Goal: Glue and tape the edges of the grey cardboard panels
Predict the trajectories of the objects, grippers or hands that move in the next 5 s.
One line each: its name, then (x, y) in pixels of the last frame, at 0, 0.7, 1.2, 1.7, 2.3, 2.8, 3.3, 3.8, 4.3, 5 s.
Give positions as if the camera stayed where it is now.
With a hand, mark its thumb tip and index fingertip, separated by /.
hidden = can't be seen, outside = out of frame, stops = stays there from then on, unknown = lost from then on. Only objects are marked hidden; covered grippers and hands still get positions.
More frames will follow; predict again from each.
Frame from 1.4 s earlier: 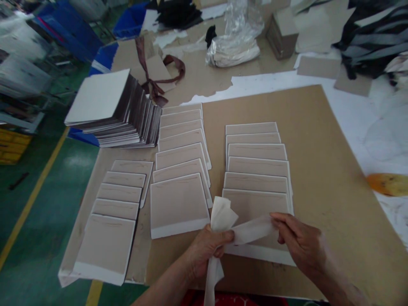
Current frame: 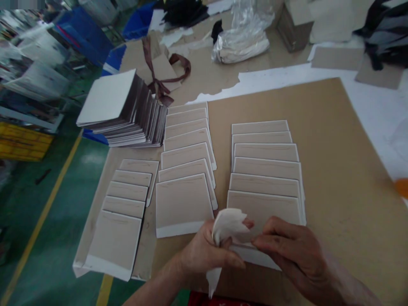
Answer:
bundle of white tape strips: (221, 238) (221, 215) (224, 210) (224, 210) (226, 208) (226, 208) (225, 209) (231, 233) (226, 242) (223, 203)
white tape strip: (245, 245) (260, 210) (261, 204) stops
white tape strip: hidden hidden hidden hidden hidden hidden hidden hidden (267, 228) (265, 192)
left hand: (247, 260)/(246, 232) (233, 201)/(230, 202) (233, 196)/(227, 197) (233, 196)/(227, 196) (234, 194)/(226, 196) (234, 194)/(227, 196) (234, 195)/(227, 196) (243, 214)/(245, 222) (247, 232)/(245, 236) (235, 189)/(232, 193)
right hand: (270, 248)/(252, 251) (291, 213)/(294, 217) (289, 207)/(294, 211) (289, 206)/(293, 209) (290, 202)/(293, 207) (289, 199)/(295, 206) (291, 200)/(296, 204) (272, 215)/(268, 209) (289, 211)/(285, 214) (296, 197)/(300, 202)

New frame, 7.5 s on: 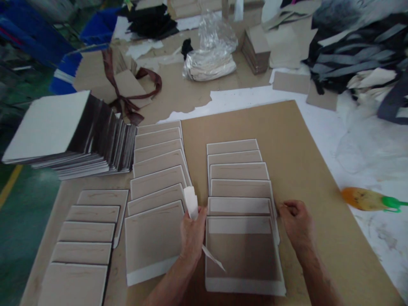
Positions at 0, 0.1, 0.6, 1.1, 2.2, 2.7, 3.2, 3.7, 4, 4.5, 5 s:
bundle of white tape strips: (196, 221) (204, 235) (216, 240) (213, 236) (205, 202) (207, 199) (208, 198) (208, 197) (208, 196) (205, 196) (215, 210)
white tape strip: hidden hidden hidden (232, 207) (241, 193) (242, 190) stops
left hand: (207, 207)/(206, 211) (212, 213)/(214, 217) (233, 222)/(233, 227) (229, 218)/(227, 217) (216, 187)/(209, 184) (215, 185)/(209, 184) (216, 184)/(210, 184) (216, 182)/(210, 184) (216, 182)/(210, 185) (211, 184)/(205, 181) (229, 195)/(228, 199)
right hand: (279, 203)/(284, 205) (268, 205)/(270, 205) (223, 214)/(231, 219) (239, 204)/(234, 197) (266, 191)/(270, 192) (266, 190)/(270, 192) (265, 187)/(269, 190) (265, 185)/(268, 189) (265, 184)/(267, 188) (274, 184)/(279, 186) (234, 186)/(237, 187)

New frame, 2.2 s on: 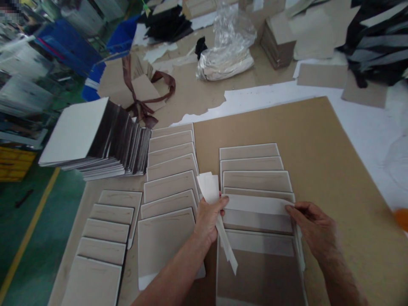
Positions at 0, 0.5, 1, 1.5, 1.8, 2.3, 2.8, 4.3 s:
bundle of white tape strips: (216, 214) (218, 209) (219, 209) (219, 207) (220, 206) (216, 206) (228, 227) (220, 192)
white tape strip: hidden hidden hidden hidden hidden hidden (243, 204) (254, 175)
left hand: (229, 199)/(221, 194) (228, 194)/(220, 193) (229, 194)/(222, 193) (228, 191)/(222, 192) (228, 191)/(222, 194) (223, 193)/(216, 190) (245, 212)/(243, 214) (227, 176)/(223, 175)
right hand: (288, 207)/(292, 207) (287, 204)/(291, 206) (286, 201)/(291, 205) (286, 199)/(289, 203) (285, 197)/(288, 202) (298, 198)/(303, 201) (251, 202)/(253, 201) (282, 178)/(286, 181)

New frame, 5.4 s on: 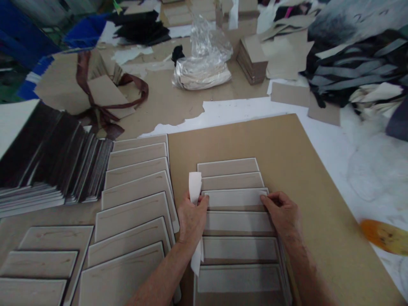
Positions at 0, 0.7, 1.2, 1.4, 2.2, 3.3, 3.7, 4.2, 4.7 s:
bundle of white tape strips: (196, 217) (195, 216) (185, 224) (197, 244) (207, 243) (197, 209) (195, 204) stops
white tape strip: hidden hidden hidden hidden (230, 218) (230, 186) (230, 184) stops
left hand: (205, 196)/(201, 198) (205, 196)/(200, 198) (193, 202)/(194, 204) (212, 220)/(213, 223) (227, 226)/(230, 230) (202, 187)/(201, 190) (203, 185)/(197, 183) stops
right hand: (263, 196)/(266, 200) (263, 194)/(268, 196) (278, 198)/(282, 197) (236, 214)/(236, 209) (232, 208)/(232, 211) (258, 181)/(258, 181) (255, 178)/(260, 175) stops

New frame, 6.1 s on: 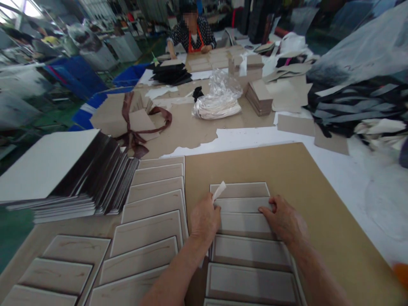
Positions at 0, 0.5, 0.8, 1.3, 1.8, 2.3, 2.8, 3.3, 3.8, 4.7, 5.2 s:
bundle of white tape strips: (212, 212) (224, 231) (222, 232) (223, 231) (205, 228) (201, 217) (208, 208) stops
white tape strip: hidden hidden (237, 206) (242, 204) (243, 208) (244, 200) (239, 191) (238, 191) (238, 190) (239, 191) (242, 193)
left hand: (216, 207)/(215, 202) (241, 214)/(239, 220) (242, 218)/(236, 214) (238, 217)/(237, 221) (220, 214)/(215, 210) (216, 203)/(210, 200) (213, 192)/(210, 190) (210, 191)/(206, 186) (210, 190)/(206, 186) (211, 191)/(209, 189) (206, 190)/(206, 188)
right hand: (264, 207)/(270, 207) (235, 206)/(240, 211) (236, 211)/(241, 216) (241, 204)/(242, 206) (268, 201)/(267, 204) (269, 196)/(271, 201) (262, 188)/(265, 193) (262, 189)/(265, 194) (262, 189)/(265, 194) (263, 187)/(268, 190) (272, 187)/(271, 188)

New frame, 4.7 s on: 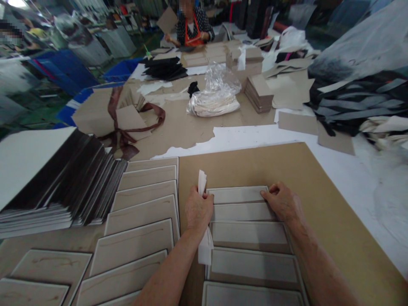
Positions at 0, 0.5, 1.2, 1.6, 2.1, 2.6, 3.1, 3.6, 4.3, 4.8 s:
bundle of white tape strips: (204, 215) (204, 214) (191, 275) outside hidden hidden hidden hidden outside outside
left hand: (207, 196)/(204, 194) (202, 195)/(202, 192) (206, 239)/(212, 247) outside unknown
right hand: (264, 191)/(270, 194) (274, 191)/(273, 191) (245, 216)/(245, 218) outside unknown

